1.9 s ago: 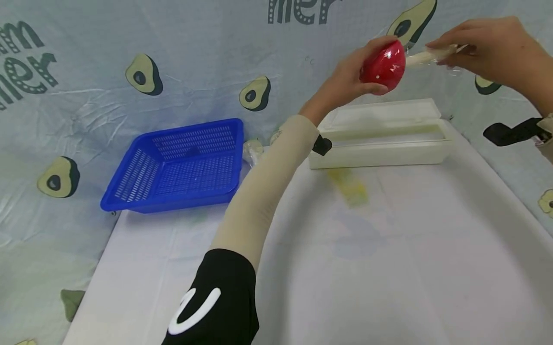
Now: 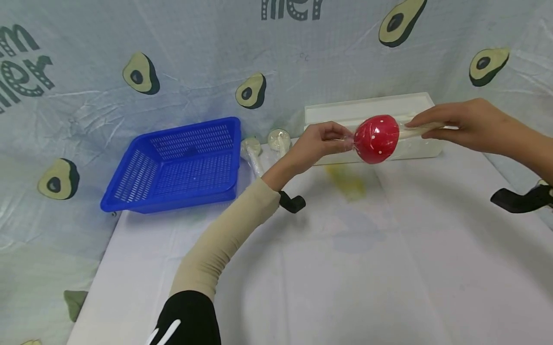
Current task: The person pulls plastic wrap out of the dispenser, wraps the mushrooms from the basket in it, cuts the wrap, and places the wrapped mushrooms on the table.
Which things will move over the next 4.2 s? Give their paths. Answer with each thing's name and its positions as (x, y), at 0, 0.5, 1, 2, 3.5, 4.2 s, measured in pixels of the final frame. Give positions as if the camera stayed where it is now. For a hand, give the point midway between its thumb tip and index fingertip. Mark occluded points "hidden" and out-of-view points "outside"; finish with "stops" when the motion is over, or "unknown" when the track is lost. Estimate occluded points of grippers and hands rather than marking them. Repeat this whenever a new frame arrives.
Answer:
red-capped toy mushroom: hidden (384, 137) (384, 140) (379, 153) (380, 118) (382, 101)
sheet of clear plastic wrap: hidden (401, 135) (401, 139) (396, 156) (396, 128) (398, 106)

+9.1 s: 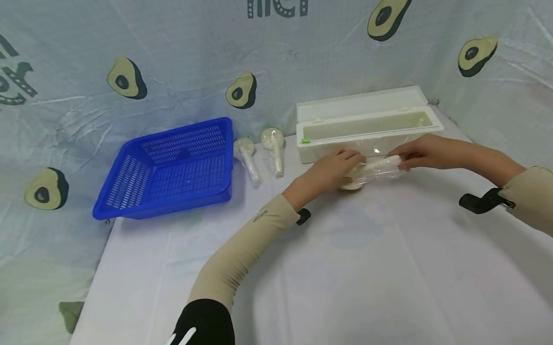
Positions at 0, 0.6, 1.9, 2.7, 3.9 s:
sheet of clear plastic wrap: (373, 166) (376, 170) (365, 165) stops
left hand: (355, 171) (362, 178) (320, 141) (304, 135) (311, 138)
right hand: (390, 165) (391, 168) (387, 175) (371, 166) unknown

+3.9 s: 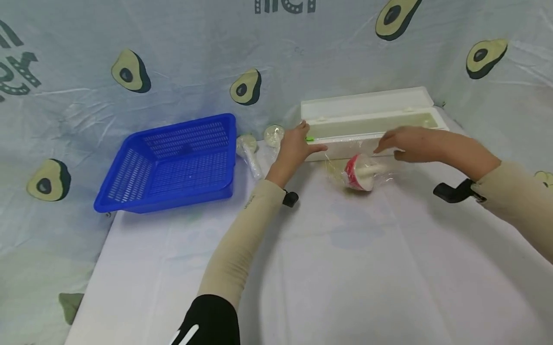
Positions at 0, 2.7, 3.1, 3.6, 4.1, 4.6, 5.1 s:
red-capped toy mushroom: (363, 172) (363, 172) (355, 168) (352, 165) (353, 165) (352, 165) (359, 164)
sheet of clear plastic wrap: (363, 166) (363, 166) (348, 165) (344, 161) (347, 162) (346, 162) (351, 163)
green sliding cutter of the wrap dispenser: (310, 139) (442, 132) stops
left hand: (314, 137) (314, 138) (323, 144) (331, 139) (343, 159) (338, 160) (336, 160)

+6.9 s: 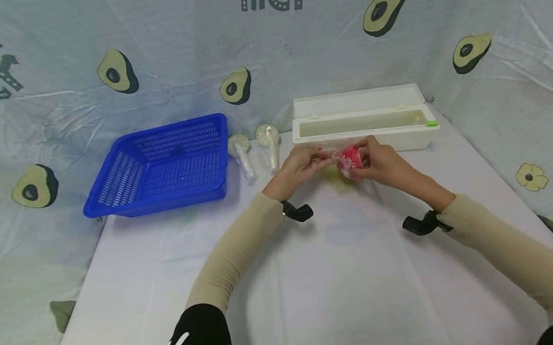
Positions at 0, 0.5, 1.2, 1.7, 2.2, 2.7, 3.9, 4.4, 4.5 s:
red-capped toy mushroom: (352, 160) (350, 165) (346, 161) (353, 159) (353, 163) (352, 164) (348, 176) stops
sheet of clear plastic wrap: (343, 160) (345, 164) (345, 162) (359, 163) (364, 169) (364, 169) (361, 173) (362, 167) (362, 167)
left hand: (316, 149) (319, 144) (336, 167) (342, 172) (343, 153) (343, 157) (338, 165) (350, 170) (349, 170)
right hand: (349, 162) (350, 155) (344, 147) (358, 144) (358, 150) (364, 147) (375, 168) (367, 160) (367, 159)

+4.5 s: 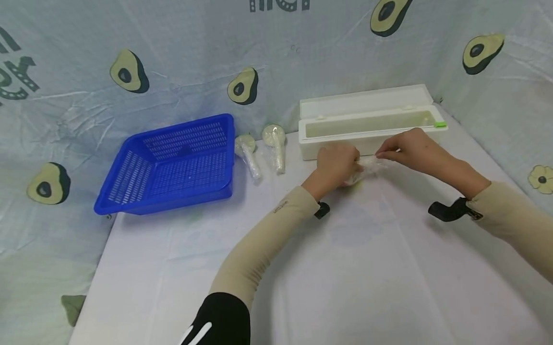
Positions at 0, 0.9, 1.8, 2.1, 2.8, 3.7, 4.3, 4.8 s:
red-capped toy mushroom: (356, 172) (345, 180) (344, 175) (344, 174) (333, 175) (335, 177) (322, 170) (303, 170)
sheet of clear plastic wrap: (369, 167) (360, 175) (357, 172) (355, 169) (345, 169) (345, 176) (332, 170) (309, 176)
left hand: (355, 170) (357, 174) (354, 168) (359, 166) (339, 165) (334, 181) (312, 169) (298, 165)
right hand: (373, 159) (367, 168) (363, 171) (361, 170) (355, 167) (353, 175) (344, 175) (318, 194)

